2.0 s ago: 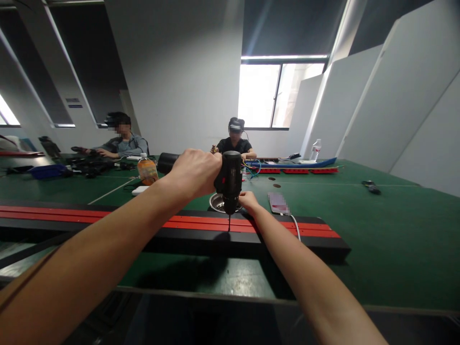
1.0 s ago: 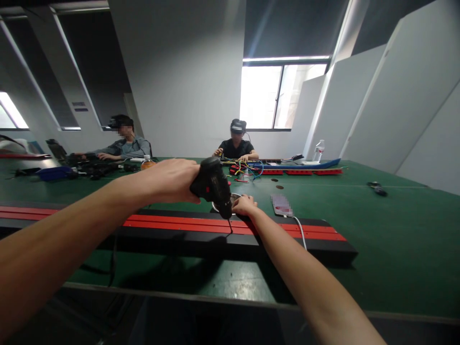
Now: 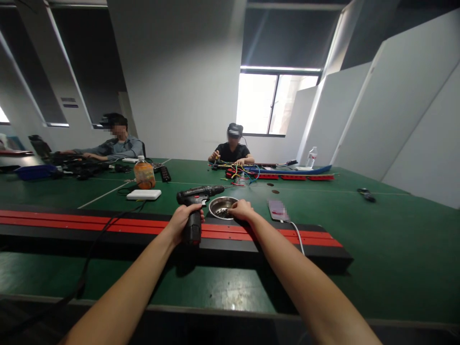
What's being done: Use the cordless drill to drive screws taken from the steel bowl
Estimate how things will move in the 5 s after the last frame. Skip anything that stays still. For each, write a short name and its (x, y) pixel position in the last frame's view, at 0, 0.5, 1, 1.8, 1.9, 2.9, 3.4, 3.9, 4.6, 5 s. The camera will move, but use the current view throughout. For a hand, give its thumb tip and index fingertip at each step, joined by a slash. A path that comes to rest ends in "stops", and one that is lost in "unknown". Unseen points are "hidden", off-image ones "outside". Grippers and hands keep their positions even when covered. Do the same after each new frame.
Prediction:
small metal screw: hidden (233, 199) (243, 192) (242, 192) (243, 193) (245, 194) stops
right hand: (226, 211)/(230, 212) (232, 201)/(233, 202) (243, 193)/(242, 194) (242, 192)/(241, 195) (242, 192)/(241, 195) (245, 194)/(243, 194) stops

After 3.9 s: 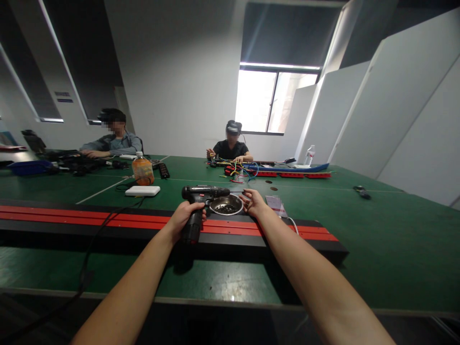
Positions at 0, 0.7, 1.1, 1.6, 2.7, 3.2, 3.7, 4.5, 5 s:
black cordless drill: (196, 204) (197, 204) (197, 204) (197, 204) hidden (190, 189) (208, 180) (223, 175) (219, 177)
small metal screw: (244, 192) (245, 192) (245, 193) (245, 194) hidden (232, 234) (232, 233) (229, 233) (229, 235)
right hand: (244, 191)/(243, 192) (244, 192)/(243, 192) (244, 192)/(243, 192) (245, 192)/(243, 192) (235, 194)/(236, 195) (231, 196)/(232, 198) (226, 207)/(230, 206) (221, 209)/(227, 200) (220, 210)/(227, 199)

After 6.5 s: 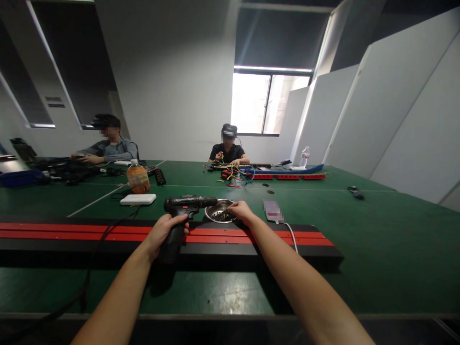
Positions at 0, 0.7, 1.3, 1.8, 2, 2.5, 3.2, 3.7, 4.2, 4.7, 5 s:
small metal screw: (226, 209) (230, 200) (241, 206) (241, 205) (239, 206) (237, 215) (245, 210) stops
left hand: (189, 216)/(186, 218) (187, 216)/(186, 225) (188, 221)/(186, 227) (186, 223)/(185, 229) (186, 221)/(185, 230) (187, 219)/(187, 227) (187, 219)/(187, 225) (188, 222)/(188, 227) (187, 222)/(187, 226) stops
right hand: (226, 211)/(227, 212) (230, 201)/(229, 202) (240, 205)/(240, 206) (239, 206)/(238, 210) (239, 206)/(238, 211) (238, 214)/(236, 218) (246, 208)/(244, 212) (241, 210)/(240, 216) (244, 209)/(243, 213) (246, 210)/(243, 216) (246, 210)/(244, 217)

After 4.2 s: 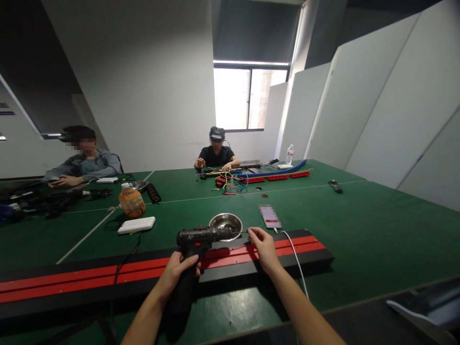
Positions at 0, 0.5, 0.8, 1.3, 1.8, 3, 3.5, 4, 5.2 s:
black cordless drill: (190, 252) (190, 254) (190, 253) (191, 254) (191, 253) hidden hidden (212, 233) (228, 221)
small metal screw: (247, 231) (248, 232) (248, 232) (249, 232) (249, 233) hidden hidden (245, 256) (243, 276)
right hand: (249, 230)/(247, 231) (250, 230)/(248, 234) (250, 230)/(248, 235) (251, 230)/(250, 238) (252, 230)/(248, 236) (250, 233)/(247, 239) (250, 234)/(247, 239) (250, 234)/(247, 239) (219, 227)/(225, 213)

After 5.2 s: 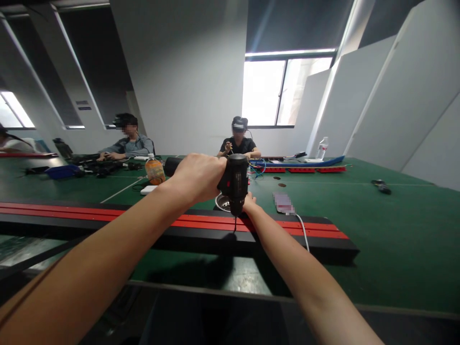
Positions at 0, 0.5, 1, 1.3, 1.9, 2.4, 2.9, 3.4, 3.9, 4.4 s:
black cordless drill: (228, 176) (195, 174) (189, 199) (190, 199) (189, 200) stops
left hand: (220, 184)/(222, 172) (202, 192)/(197, 190) (198, 200)/(197, 204) (199, 201)/(197, 208) stops
right hand: (225, 198)/(233, 190) (233, 204)/(238, 199) (234, 199)/(234, 200) (234, 198)/(234, 198) (235, 199)/(234, 200) (237, 198)/(235, 201) (236, 199)/(235, 201) (235, 195)/(235, 198) (237, 186)/(236, 190) (235, 187)/(235, 191)

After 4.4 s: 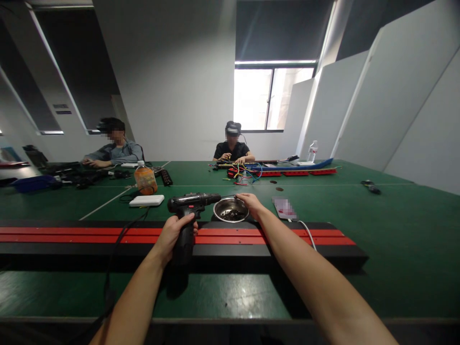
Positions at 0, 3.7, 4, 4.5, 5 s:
black cordless drill: (185, 215) (234, 182) (234, 182) (235, 184) (195, 188)
small metal screw: (235, 196) (245, 244) (245, 245) (245, 247) hidden
left hand: (196, 214)/(196, 222) (226, 192)/(225, 177) (224, 191)/(225, 175) (226, 197)/(232, 177) (205, 207)/(200, 202)
right hand: (234, 195)/(235, 199) (223, 210)/(226, 199) (224, 210)/(228, 201) unknown

